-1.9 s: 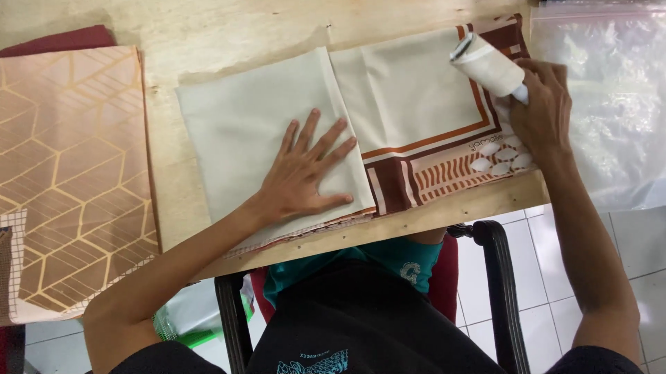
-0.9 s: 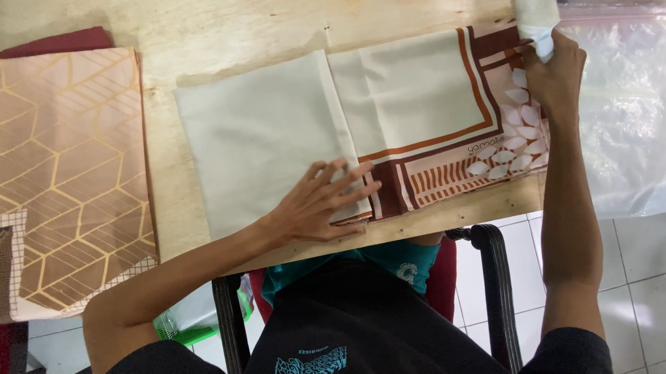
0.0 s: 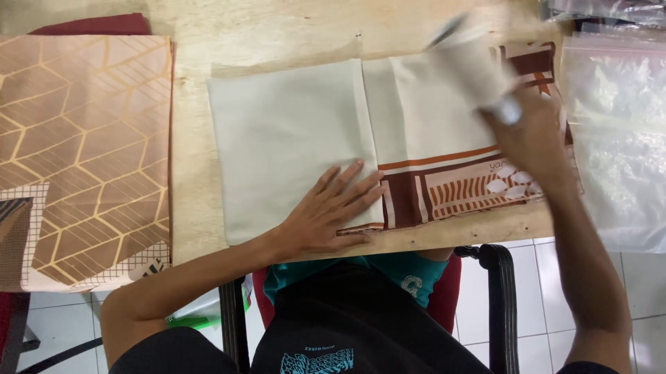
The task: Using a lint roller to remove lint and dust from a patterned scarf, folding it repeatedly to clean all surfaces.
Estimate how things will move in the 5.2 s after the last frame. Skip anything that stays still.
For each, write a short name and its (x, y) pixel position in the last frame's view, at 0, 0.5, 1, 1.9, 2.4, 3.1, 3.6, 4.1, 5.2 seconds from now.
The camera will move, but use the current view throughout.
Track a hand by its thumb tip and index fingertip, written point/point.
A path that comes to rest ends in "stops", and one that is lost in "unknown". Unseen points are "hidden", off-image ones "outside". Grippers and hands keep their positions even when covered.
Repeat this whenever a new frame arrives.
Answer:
white lint roller: (481, 75) (359, 69) (371, 115) (397, 195) (537, 178) (570, 176) (554, 181) (413, 160) (494, 75)
left hand: (374, 241)/(388, 188) (372, 245)/(389, 198) (349, 76)/(374, 78) (381, 207)/(385, 121) (378, 211)/(384, 123) (379, 209)/(385, 123) (379, 209)/(386, 123) (380, 208)/(382, 124) (380, 131)/(367, 65)
right hand: (479, 108)/(488, 96) (388, 70)/(395, 63) (402, 128)/(403, 113) (399, 238)/(413, 225) (517, 215)/(534, 211) (546, 213)/(567, 220) (546, 215)/(555, 225) (425, 206)/(437, 193) (493, 115)/(501, 103)

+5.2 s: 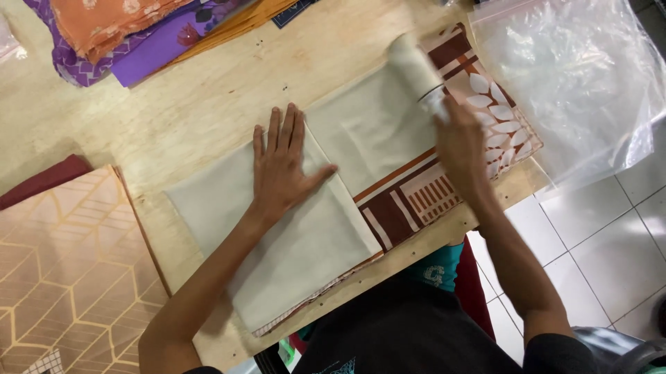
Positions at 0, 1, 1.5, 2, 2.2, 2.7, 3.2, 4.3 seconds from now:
white lint roller: (420, 75) (365, 135) (382, 147) (422, 223) (399, 170) (418, 193) (429, 227) (408, 181)
left hand: (340, 168)/(303, 113) (330, 160)/(317, 114) (325, 158)/(331, 126) stops
right hand: (435, 111)/(437, 97) (400, 167)/(397, 147) (420, 141)/(409, 132) (464, 201)/(439, 198) (444, 168)/(428, 157) (457, 182)/(443, 174) (471, 205)/(448, 199) (451, 176)/(437, 164)

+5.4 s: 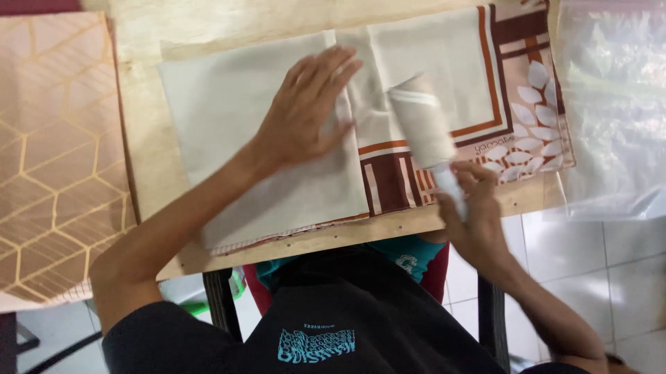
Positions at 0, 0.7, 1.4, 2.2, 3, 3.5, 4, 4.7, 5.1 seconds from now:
white lint roller: (427, 132) (380, 145) (428, 150) (462, 168) (444, 191) (487, 148) (458, 47) (490, 20) (388, 64)
left hand: (360, 126)/(360, 64) (368, 196)/(346, 88) (368, 193)/(349, 90) (368, 188)/(371, 99) (369, 189)/(372, 101) (366, 193)/(378, 115) (365, 190)/(379, 125) (363, 189)/(377, 124) (339, 108)/(327, 38)
right hand: (440, 193)/(457, 173) (386, 204)/(397, 193) (416, 210)/(436, 204) (460, 223)/(469, 209) (451, 242)/(457, 230) (476, 202)/(493, 190) (461, 100)/(464, 88) (483, 76)/(491, 63) (410, 115)/(414, 102)

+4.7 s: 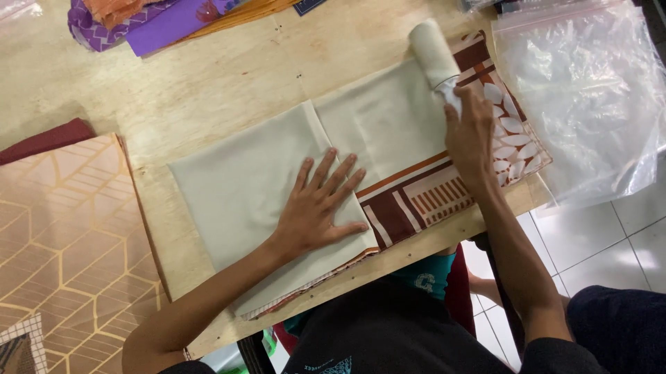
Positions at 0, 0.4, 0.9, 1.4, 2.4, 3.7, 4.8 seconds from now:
white lint roller: (438, 62) (362, 115) (407, 76) (309, 164) (306, 124) (262, 80) (246, 83)
cream scarf with brown patterned border: (359, 177) (359, 177) (359, 177) (359, 177) (359, 177) (359, 177) (375, 183)
left hand: (368, 229)/(366, 170) (330, 165)/(306, 111) (310, 152)/(285, 104) (349, 279)/(360, 236) (318, 240)/(323, 206) (239, 257)/(190, 235) (252, 283)/(230, 260)
right hand: (447, 107)/(450, 95) (393, 153)/(393, 140) (427, 119)/(430, 100) (359, 150)/(340, 138) (349, 113)/(343, 101) (308, 72)/(297, 59) (197, 145)/(197, 139)

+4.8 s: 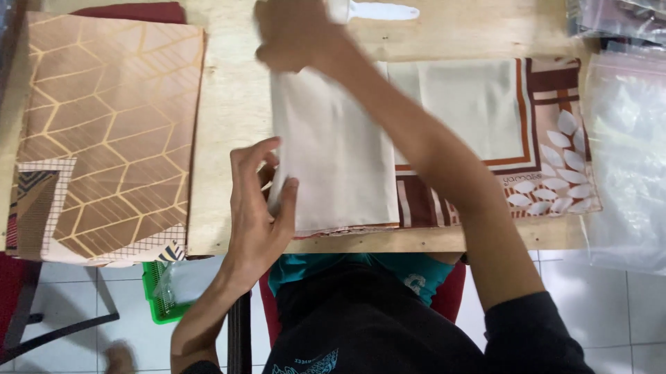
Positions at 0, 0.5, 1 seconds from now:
cream scarf with brown patterned border: (432, 145) (471, 112) (467, 123)
left hand: (291, 178)/(283, 146) (537, 138)/(587, 128) (547, 180)/(577, 143)
right hand: (279, 56)/(282, 50) (501, 17)/(520, 21) (515, 59)/(527, 49)

